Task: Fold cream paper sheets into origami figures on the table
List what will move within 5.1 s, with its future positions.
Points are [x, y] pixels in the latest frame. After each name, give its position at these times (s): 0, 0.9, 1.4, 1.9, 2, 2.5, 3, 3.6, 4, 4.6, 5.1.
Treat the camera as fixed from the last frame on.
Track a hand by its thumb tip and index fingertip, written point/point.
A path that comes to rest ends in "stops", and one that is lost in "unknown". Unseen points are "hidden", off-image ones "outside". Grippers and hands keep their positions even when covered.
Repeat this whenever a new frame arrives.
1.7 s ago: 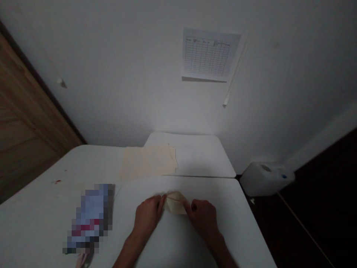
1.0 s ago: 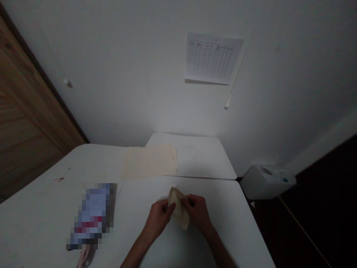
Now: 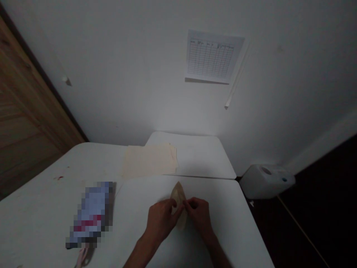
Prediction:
cream origami paper boat: [179, 204] [180, 207] [179, 208] [179, 207] [179, 208] [178, 202] [185, 195] [213, 184] [214, 183] [214, 183] [217, 185]
left hand: [182, 205]/[176, 210] [175, 201]/[170, 198] [177, 203]/[177, 202] [172, 201]/[172, 212] [172, 201]/[172, 213] [172, 199]/[171, 212] [174, 194]/[174, 205] [160, 185]/[160, 189] [157, 183]/[157, 185] [151, 179]/[151, 179] [157, 169]/[156, 166]
right hand: [184, 201]/[184, 206] [184, 201]/[184, 207] [184, 202]/[183, 207] [186, 201]/[186, 207] [187, 201]/[186, 207] [180, 221]/[182, 215] [196, 209]/[193, 210] [228, 192]/[224, 191] [231, 194]/[225, 188] [224, 194]/[222, 190] [224, 196]/[222, 195]

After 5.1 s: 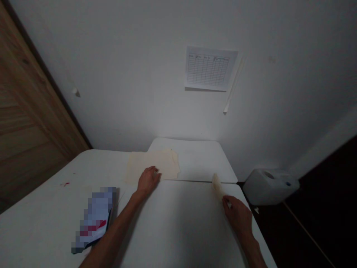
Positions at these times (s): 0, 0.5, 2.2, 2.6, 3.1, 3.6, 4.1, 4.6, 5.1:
cream paper sheet: [151, 165] [151, 165] hidden [151, 164] [150, 163] [150, 164] [160, 181] [169, 197] [173, 199]
right hand: [226, 200]/[224, 198] [227, 200]/[226, 198] [212, 216]/[210, 213] [211, 216]/[210, 214] [211, 216]/[210, 214] [211, 216]/[209, 215] [206, 205]/[205, 203] [199, 195]/[200, 193] [199, 198]/[201, 193]

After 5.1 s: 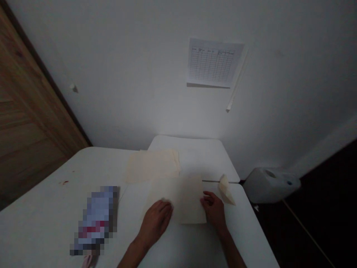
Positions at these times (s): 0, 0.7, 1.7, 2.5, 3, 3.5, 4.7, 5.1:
cream paper sheet: [175, 199] [177, 204] [179, 214] stops
right hand: [202, 198]/[203, 193] [206, 200]/[207, 196] [211, 204]/[208, 206] [207, 207]/[209, 204] [207, 208]/[209, 204] [208, 209]/[209, 204] [179, 213]/[178, 199] [186, 213]/[190, 196]

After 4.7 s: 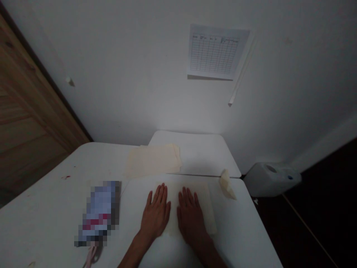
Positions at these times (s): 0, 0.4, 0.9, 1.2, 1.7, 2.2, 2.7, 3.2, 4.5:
left hand: [170, 203]/[168, 187] [170, 203]/[168, 187] [168, 204]/[162, 189] [168, 204]/[161, 190] [194, 226]/[200, 209] [195, 267]/[202, 236] [193, 239]/[196, 235] [190, 240]/[196, 238] [156, 197]/[153, 197]
right hand: [180, 207]/[179, 193] [187, 206]/[190, 190] [202, 206]/[206, 192] [207, 199]/[211, 188] [207, 203]/[207, 192] [210, 203]/[210, 193] [216, 210]/[218, 201] [220, 210]/[221, 204] [212, 206]/[215, 199]

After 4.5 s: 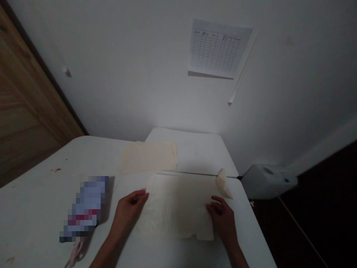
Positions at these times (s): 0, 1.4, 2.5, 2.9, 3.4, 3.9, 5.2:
cream paper sheet: [178, 206] [172, 196] [164, 205] [161, 205] [164, 208] [170, 210] [171, 209]
left hand: [149, 194]/[146, 194] [147, 193]/[145, 195] [152, 194]/[153, 201] [155, 196]/[150, 207] [157, 198]/[156, 205] [158, 195]/[159, 200] [159, 181]/[159, 184]

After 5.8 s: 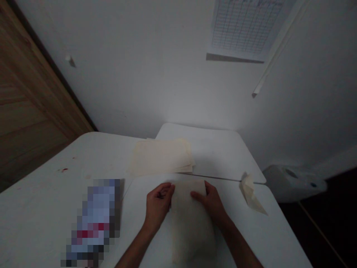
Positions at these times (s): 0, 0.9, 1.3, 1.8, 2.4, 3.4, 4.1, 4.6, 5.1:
right hand: [192, 193]/[193, 186] [192, 193]/[193, 186] [197, 187]/[196, 187] [200, 185]/[201, 190] [202, 183]/[200, 188] [200, 185]/[199, 190] [202, 185]/[201, 189] [201, 185]/[199, 189] [200, 187]/[198, 190]

